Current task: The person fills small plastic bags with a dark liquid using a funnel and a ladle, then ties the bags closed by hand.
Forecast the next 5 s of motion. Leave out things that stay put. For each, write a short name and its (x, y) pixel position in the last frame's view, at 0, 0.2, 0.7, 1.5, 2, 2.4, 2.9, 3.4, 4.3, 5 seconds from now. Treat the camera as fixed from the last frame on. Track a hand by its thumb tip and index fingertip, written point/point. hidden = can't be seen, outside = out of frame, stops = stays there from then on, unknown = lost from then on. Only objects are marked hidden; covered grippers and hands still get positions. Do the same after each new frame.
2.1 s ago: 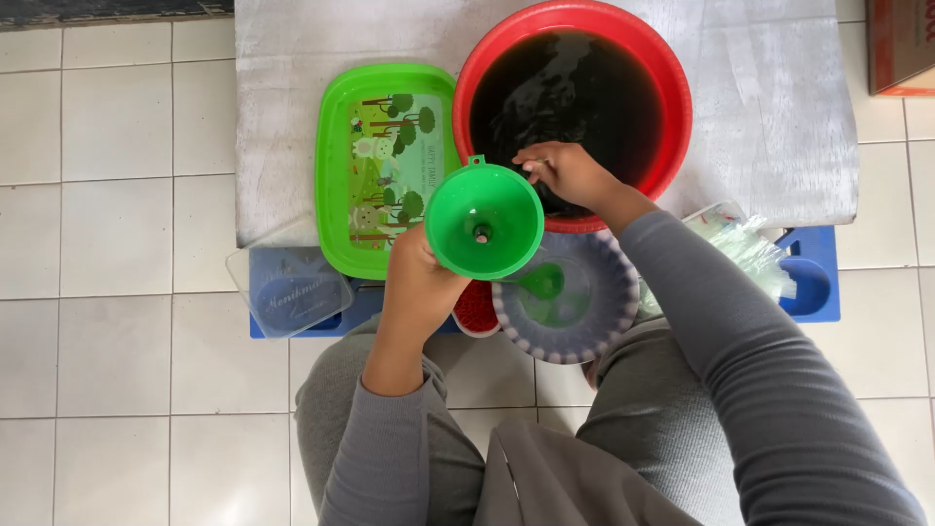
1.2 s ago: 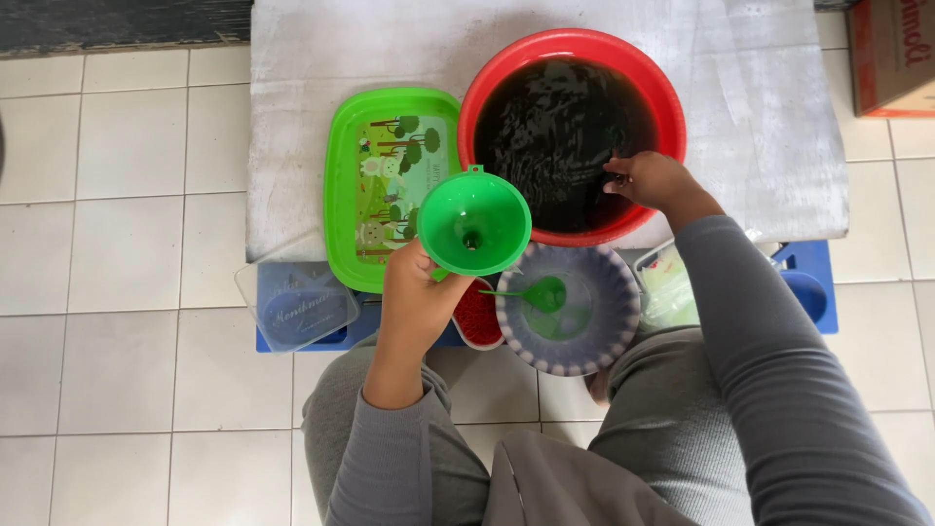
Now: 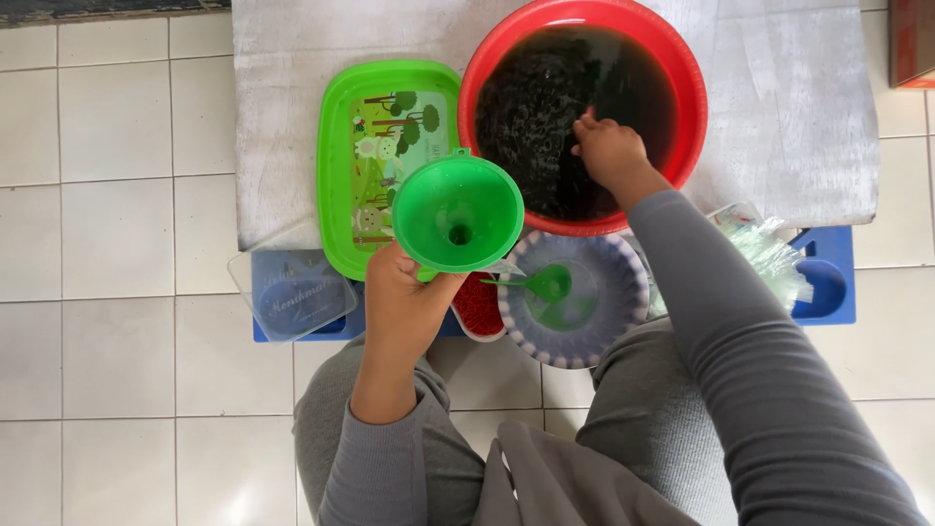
green funnel: (457, 213) (462, 212) (483, 217) (505, 218) (513, 217) (514, 217) (511, 214) (506, 215) (514, 214) (540, 211)
metal ladle: (590, 115) (586, 118) (576, 124) (558, 136) (568, 136) (576, 136) (586, 135) (574, 137) (587, 125) (569, 134)
left hand: (465, 253)/(463, 249) (474, 255)/(472, 249) (487, 259)/(477, 266) (504, 245)/(502, 262) (511, 245)/(507, 267) (517, 240)/(504, 275) (506, 243)/(490, 273) (500, 246)/(489, 266) (505, 248)/(498, 251) (529, 246)/(524, 244)
right hand: (574, 152)/(576, 128) (590, 139)/(602, 129) (545, 170)/(541, 168) (565, 176)/(554, 149) (560, 199)/(569, 195) (552, 199)/(552, 199) (569, 165)/(580, 158) (564, 140)/(557, 144) (583, 140)/(583, 125) (560, 133)/(546, 133)

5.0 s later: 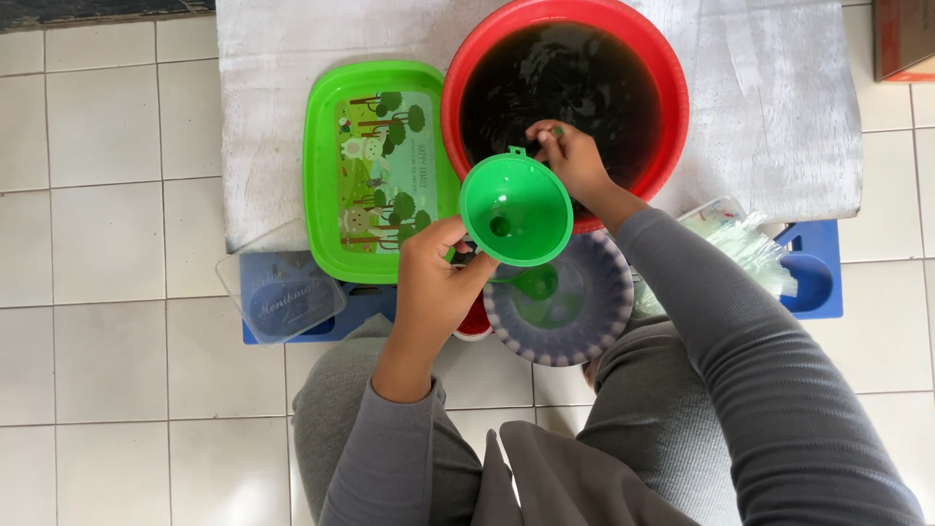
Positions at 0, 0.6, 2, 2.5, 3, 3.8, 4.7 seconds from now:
green funnel: (516, 210) (500, 210) (491, 206) (507, 209) (504, 210) (491, 226) (359, 291)
small clear plastic bag: hidden hidden hidden hidden hidden (481, 290) (425, 355)
metal ladle: (552, 134) (581, 102) (589, 112) hidden hidden (566, 225) (567, 450)
left hand: (505, 246)/(501, 244) (492, 244)/(487, 240) (482, 240)/(480, 241) (497, 246)/(492, 230) (493, 246)/(489, 238) (486, 263)/(483, 261) (398, 330)/(390, 312)
right hand: (543, 134)/(530, 134) (584, 124)/(578, 110) (587, 136)/(581, 125) (543, 148)/(547, 158) (510, 183)/(507, 172) (564, 190)/(557, 183) (544, 328)/(536, 324)

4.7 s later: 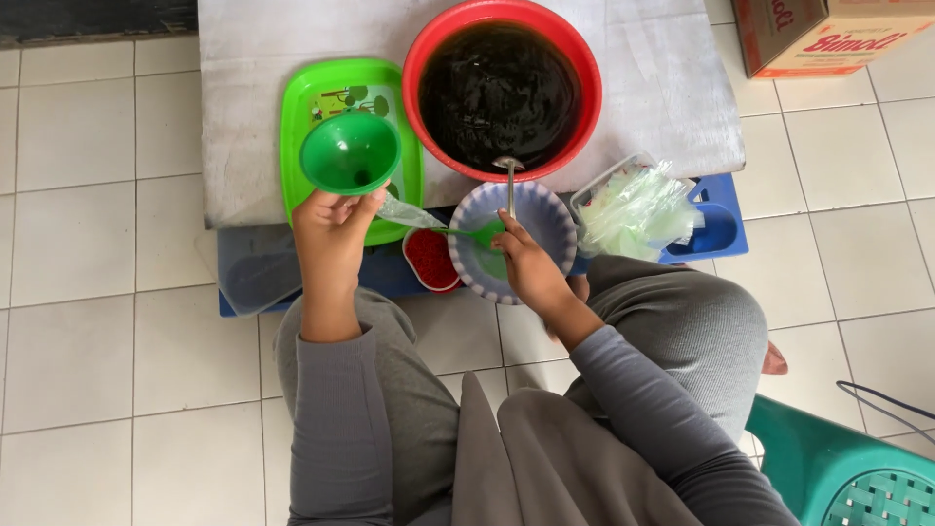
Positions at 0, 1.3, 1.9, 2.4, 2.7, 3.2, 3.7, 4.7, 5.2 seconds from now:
green funnel: (351, 153) (436, 130) (402, 116) (358, 103) (411, 105) (438, 114) (417, 111) (469, 148) (476, 137)
small clear plastic bag: (405, 213) (460, 195) (429, 179) (399, 166) (441, 162) (445, 164) (438, 158) hidden hidden
metal ladle: (510, 190) (553, 225) (530, 179) stops
green plastic ladle: (481, 234) (481, 234) (481, 234) (479, 219) (527, 181) (567, 126) (557, 143) (525, 67) (502, 94)
left hand: (382, 191)/(376, 174) (450, 166)/(448, 157) (417, 153)/(413, 149) (382, 138)/(381, 137) (416, 143)/(415, 140) (442, 145)/(439, 133) (423, 143)/(421, 135) (467, 170)/(464, 168) (480, 154)/(475, 151)
right hand: (504, 248)/(496, 245) (603, 202)/(608, 221) (470, 231)/(464, 223) (484, 212)/(473, 207) (559, 163)/(550, 143) (605, 129)/(614, 120) (600, 145)/(599, 139) (597, 49)/(588, 71) (580, 66)/(562, 76)

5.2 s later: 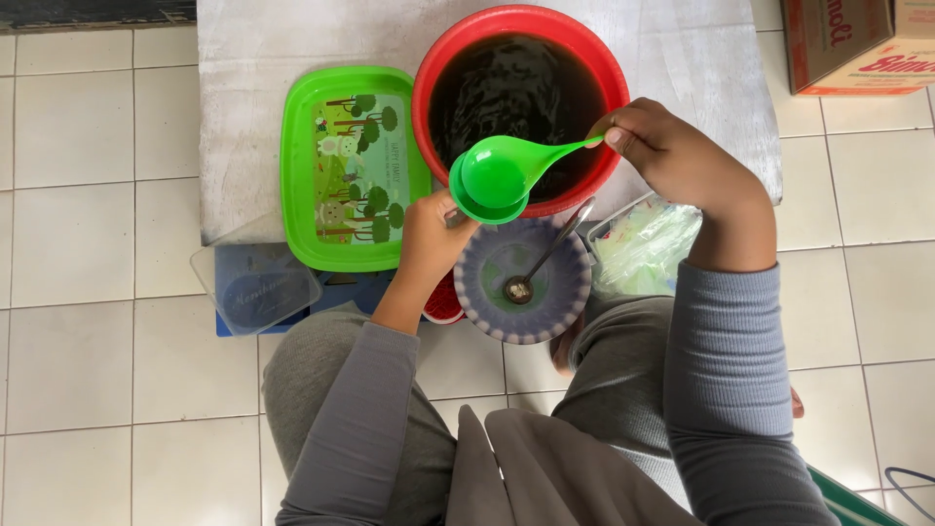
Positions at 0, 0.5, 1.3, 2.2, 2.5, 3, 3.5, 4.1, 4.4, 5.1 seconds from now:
green funnel: (488, 193) (479, 198) (448, 175) (453, 188) (470, 193) (475, 194) (473, 193) (460, 184) (455, 183) (472, 186)
green plastic ladle: (519, 164) (492, 189) (548, 135) (544, 139) (524, 96) (474, 146) (452, 138) (553, 154) (536, 170) (517, 100)
left hand: (491, 212)/(486, 208) (475, 208)/(454, 232) (454, 196)/(422, 228) (451, 206)/(438, 226) (473, 220)/(463, 230) (486, 213)/(460, 227) (482, 212)/(458, 227) (458, 209)/(452, 225) (456, 205)/(444, 228) (477, 214)/(467, 220)
right hand: (611, 133)/(588, 137) (566, 166)/(563, 156) (604, 133)/(596, 136) (601, 140)/(592, 145) (607, 95)/(600, 113) (569, 133)/(552, 128) (560, 132)/(535, 124) (594, 150)/(595, 151) (577, 164)/(579, 163) (595, 96)/(593, 120)

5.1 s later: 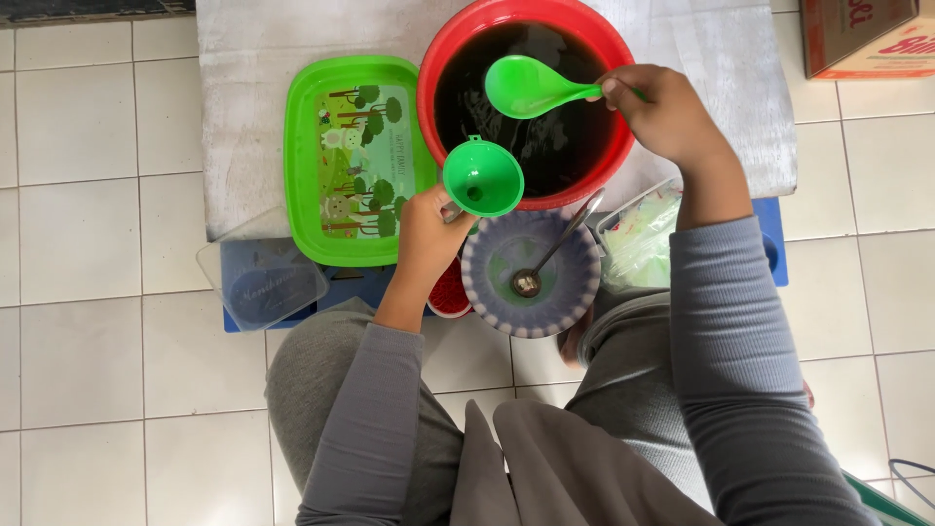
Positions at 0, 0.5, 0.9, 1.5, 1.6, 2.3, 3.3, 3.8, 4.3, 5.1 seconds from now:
green plastic ladle: (541, 89) (517, 129) (498, 134) (541, 136) (543, 145) (537, 130) (540, 164) (526, 162) (521, 174) (549, 150)
left hand: (487, 207)/(477, 213) (488, 198)/(460, 220) (485, 198)/(462, 219) (469, 197)/(461, 212) (469, 197)/(464, 211) (465, 200)/(460, 205) (499, 206)/(496, 194) (497, 206)/(496, 189) (490, 209)/(456, 224) (482, 196)/(441, 236)
right hand: (610, 84)/(607, 108) (589, 112)/(569, 103) (567, 107)/(549, 101) (580, 133)/(580, 135) (577, 142)/(579, 143) (582, 126)/(579, 127) (610, 152)/(602, 147) (593, 150)/(585, 146) (583, 160)/(569, 146) (581, 159)/(585, 162)

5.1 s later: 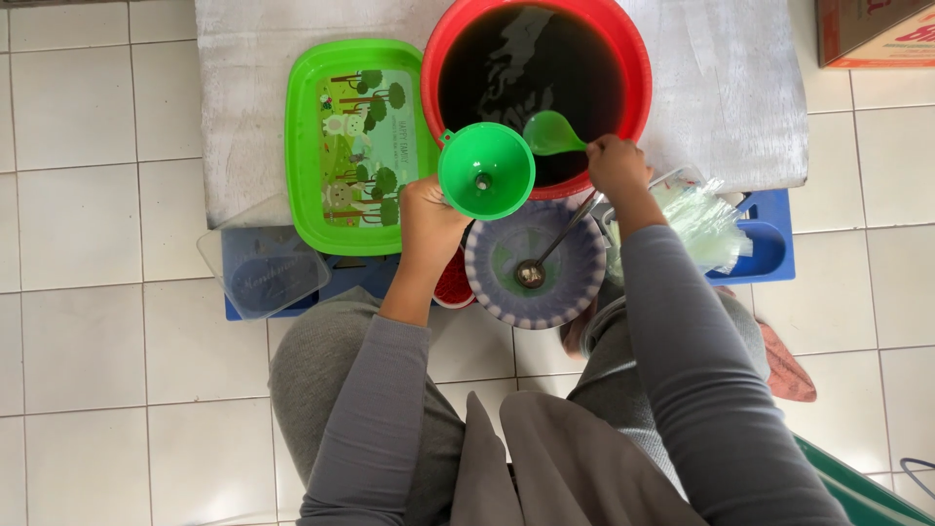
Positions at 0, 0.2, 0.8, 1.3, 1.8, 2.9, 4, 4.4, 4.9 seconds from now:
green funnel: (486, 171) (484, 171) (476, 166) (507, 170) (507, 179) (486, 154) (490, 158) (522, 166) (531, 169)
green plastic ladle: (557, 136) (556, 148) (548, 104) (579, 101) (543, 142) (566, 127) (564, 82) (584, 105) (558, 138)
left hand: (490, 180)/(447, 222) (487, 181)/(444, 222) (475, 179)/(439, 220) (507, 195)/(463, 216) (510, 192)/(463, 214) (488, 186)/(484, 195) (500, 192)/(488, 194) (526, 196)/(514, 204) (537, 192)/(519, 205)
right hand: (589, 145)/(593, 148) (588, 155)/(591, 159) (596, 113)/(589, 114) (661, 98)/(646, 95) (628, 125)/(606, 121) (603, 135)/(607, 137) (620, 95)/(607, 106) (664, 105)/(654, 128) (643, 125)/(624, 126)

